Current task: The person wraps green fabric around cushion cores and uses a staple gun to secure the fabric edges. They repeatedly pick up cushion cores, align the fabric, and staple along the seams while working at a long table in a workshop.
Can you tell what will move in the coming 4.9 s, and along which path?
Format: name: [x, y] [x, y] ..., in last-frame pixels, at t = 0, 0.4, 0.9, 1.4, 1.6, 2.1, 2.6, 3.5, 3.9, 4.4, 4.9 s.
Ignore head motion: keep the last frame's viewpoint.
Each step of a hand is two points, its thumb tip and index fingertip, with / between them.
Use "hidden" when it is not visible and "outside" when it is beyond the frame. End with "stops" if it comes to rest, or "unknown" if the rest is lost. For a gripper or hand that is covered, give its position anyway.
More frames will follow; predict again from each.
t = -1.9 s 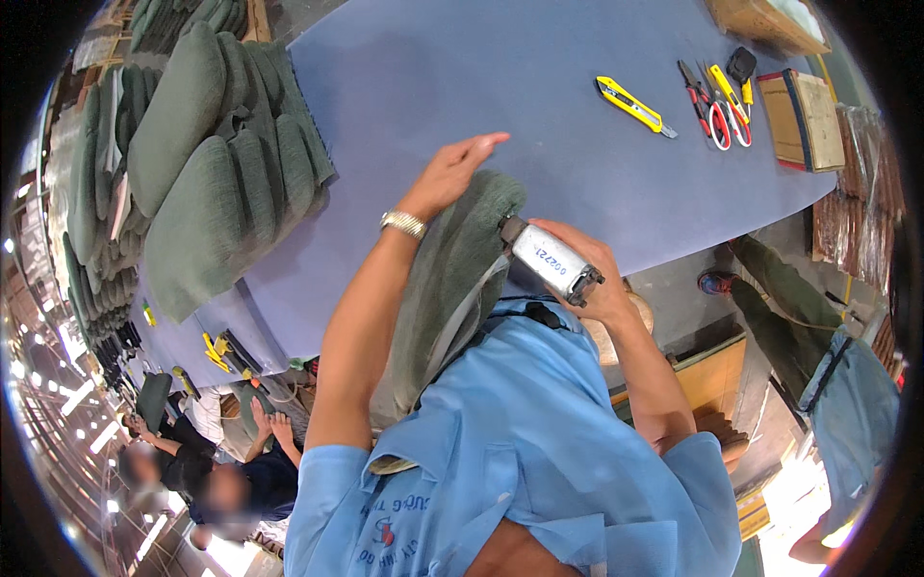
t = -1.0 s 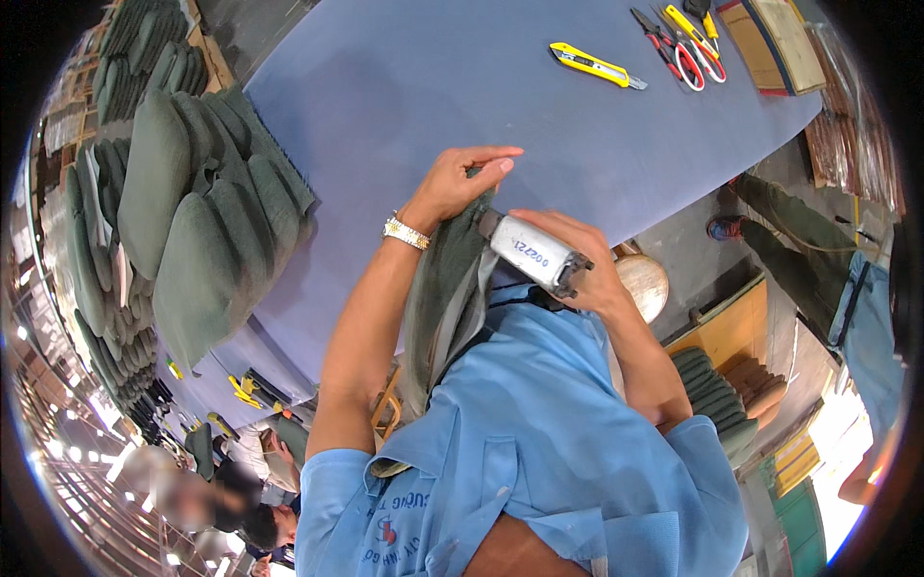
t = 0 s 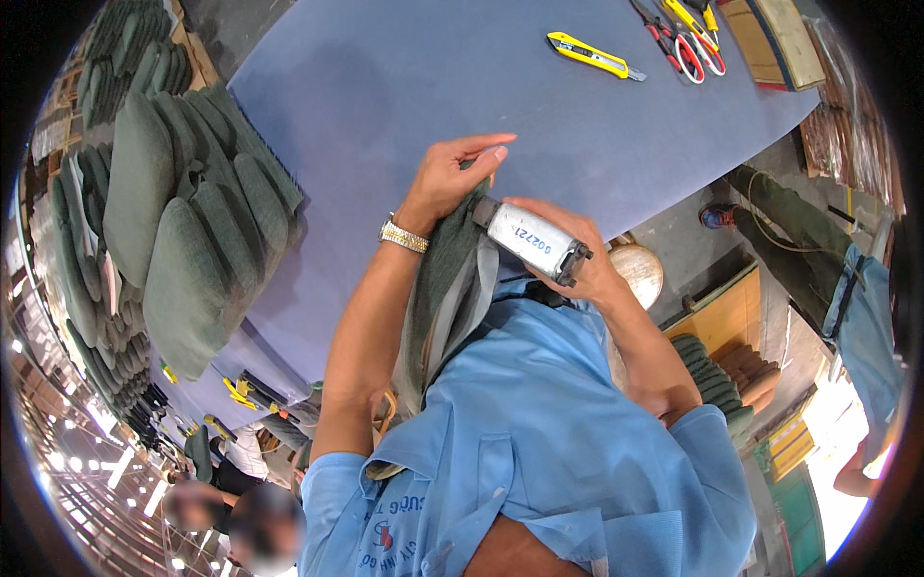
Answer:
silver pneumatic staple gun: [533, 241] [532, 235] [536, 243] [528, 255] [533, 254] [532, 246] [534, 257] [595, 199] [518, 360] stops
green fabric-covered cushion: [445, 288] [448, 279] [447, 282] [440, 266] [440, 265] [443, 263] [443, 265] [450, 257] [450, 273] [463, 288] [463, 288]
left hand: [503, 155]/[510, 142] [487, 134]/[489, 116] [482, 236]/[447, 182] [476, 241]/[439, 191] [474, 241]/[438, 190] [477, 241]/[439, 189] [473, 247]/[441, 191] [494, 231]/[449, 192] [520, 241]/[469, 200] [341, 340]/[326, 246] [214, 456]/[204, 375]
right hand: [520, 262]/[511, 201] [525, 263]/[511, 195] [526, 249]/[516, 200] [523, 275]/[506, 211] [528, 271]/[514, 212] [526, 271]/[509, 211] [530, 277]/[508, 215] [538, 155]/[531, 105] [433, 105]/[415, 64] [172, 294]/[165, 278] [147, 424]/[138, 410]

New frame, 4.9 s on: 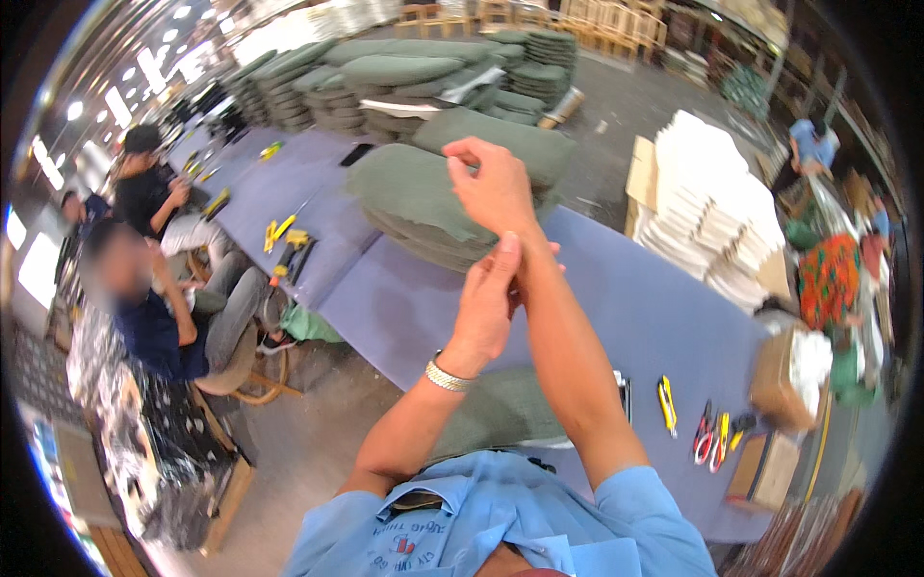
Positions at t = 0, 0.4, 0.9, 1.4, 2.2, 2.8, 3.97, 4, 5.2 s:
left hand: [512, 238]/[548, 243] [506, 221]/[539, 229] [519, 190]/[497, 124] [553, 181]/[547, 99] [551, 175]/[557, 101] [559, 182]/[574, 102] [578, 202]/[615, 138] [580, 207]/[617, 143] [419, 391]/[407, 378]
right hand: [454, 161]/[452, 153] [433, 151]/[432, 142] [505, 95]/[507, 92] [551, 82]/[550, 78] [551, 73]/[552, 78] [547, 72]/[549, 77] [517, 48]/[514, 52] [517, 47]/[513, 51] [602, 120]/[595, 117]

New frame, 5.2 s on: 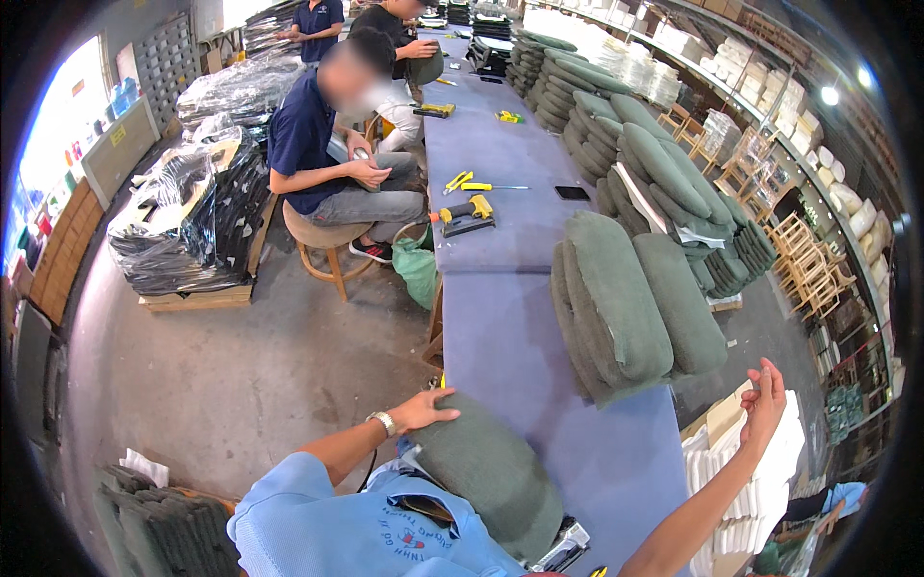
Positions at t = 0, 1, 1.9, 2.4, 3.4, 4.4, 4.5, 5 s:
green fabric-covered cushion: [488, 469] [512, 451] stops
left hand: [460, 414]/[456, 392] [616, 523]/[645, 507] outside [679, 385]/[690, 382] [546, 306]/[512, 308] [495, 481]/[488, 463] [503, 487]/[502, 475] [551, 285]/[568, 238]
right hand: [767, 368]/[764, 360] [717, 395]/[712, 384] [620, 449]/[618, 444] [584, 456]/[581, 451] [599, 215]/[592, 218] [558, 433]/[562, 431] [575, 423]/[576, 421] [563, 232]/[564, 234]

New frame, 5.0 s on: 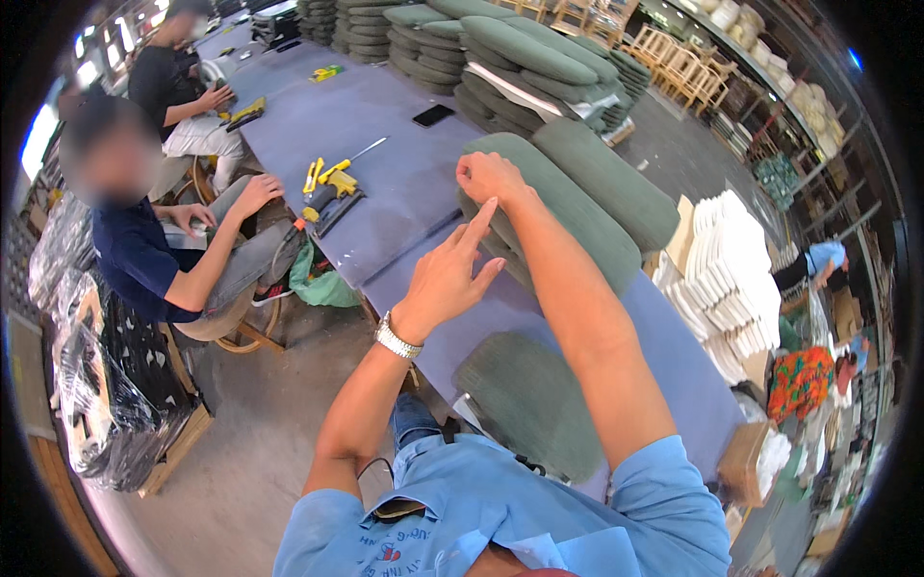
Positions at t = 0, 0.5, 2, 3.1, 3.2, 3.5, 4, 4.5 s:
left hand: [499, 266]/[491, 203] [399, 187]/[386, 133] [413, 194]/[409, 150] [498, 383]/[496, 355] [488, 391]/[483, 372] [531, 346]/[526, 322] outside/[812, 449] outside/[798, 462]
right hand: [463, 180]/[463, 179] [348, 126]/[350, 128] [370, 132]/[372, 135] [533, 312]/[528, 312] [567, 355]/[563, 352] [579, 382]/[575, 379] stops

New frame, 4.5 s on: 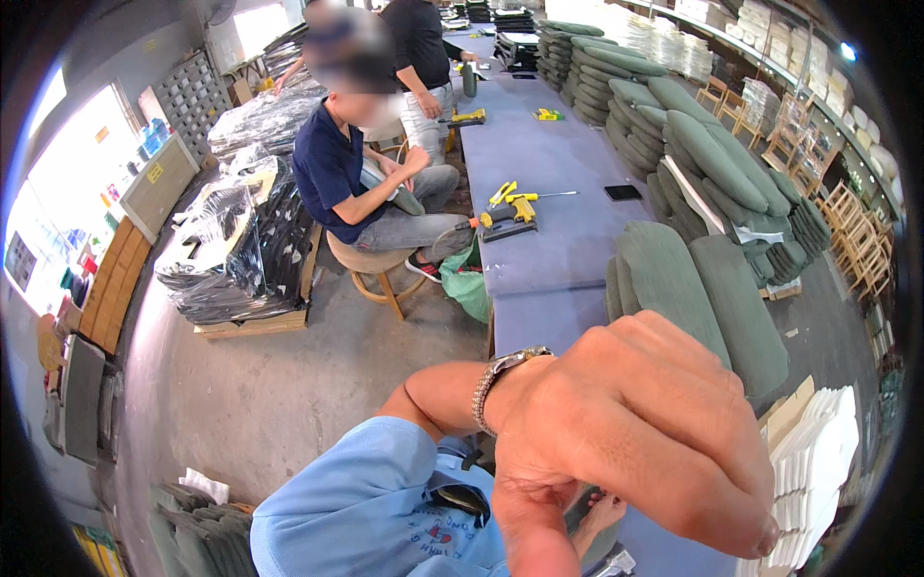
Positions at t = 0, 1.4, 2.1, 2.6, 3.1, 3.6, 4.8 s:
silver pneumatic staple gun: [616, 563] [616, 563] [616, 563] [616, 563] [616, 563] [616, 563] outside
green fabric-covered cushion: [564, 465] [564, 465] [558, 485] [548, 499] [548, 504] [558, 502] hidden
left hand: outside/[728, 540] outside [557, 403]/[548, 387] [499, 429]/[487, 418] [488, 434]/[478, 419] [622, 505]/[628, 497] unknown
right hand: [613, 483]/[611, 480] [593, 507]/[596, 501] [590, 558]/[601, 560] [615, 550]/[616, 548] [582, 550]/[564, 553] [599, 539]/[581, 540] [579, 569]/[607, 576]

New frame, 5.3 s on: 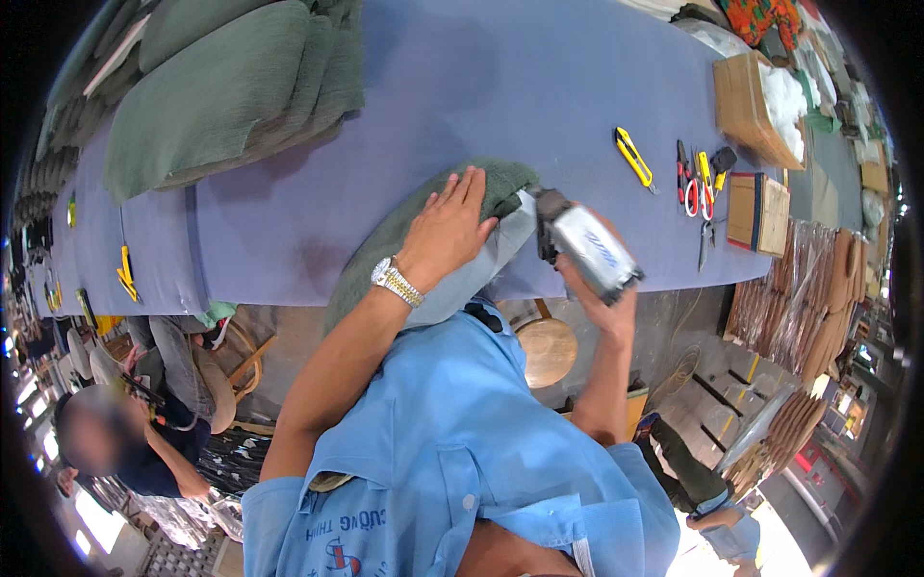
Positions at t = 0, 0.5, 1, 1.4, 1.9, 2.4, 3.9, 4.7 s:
silver pneumatic staple gun: [589, 250] [549, 240] [556, 232] [558, 239] [528, 248] [523, 259] [512, 267] [509, 280]
green fabric-covered cushion: [427, 245] [417, 240] [407, 252] [394, 262] [437, 250] [434, 236] stops
left hand: [488, 223]/[476, 172] [492, 232]/[485, 176] [511, 214]/[501, 164] [500, 221]/[493, 178] [461, 208]/[464, 176] [464, 244]/[451, 186] [464, 243]/[467, 185] [450, 258]/[434, 201]
right hand: [560, 255]/[580, 211] [532, 261]/[542, 220] [548, 237]/[546, 226] [541, 251]/[548, 238] [508, 264]/[518, 222] [505, 282]/[513, 231] [492, 287]/[499, 239] [491, 293]/[499, 245]

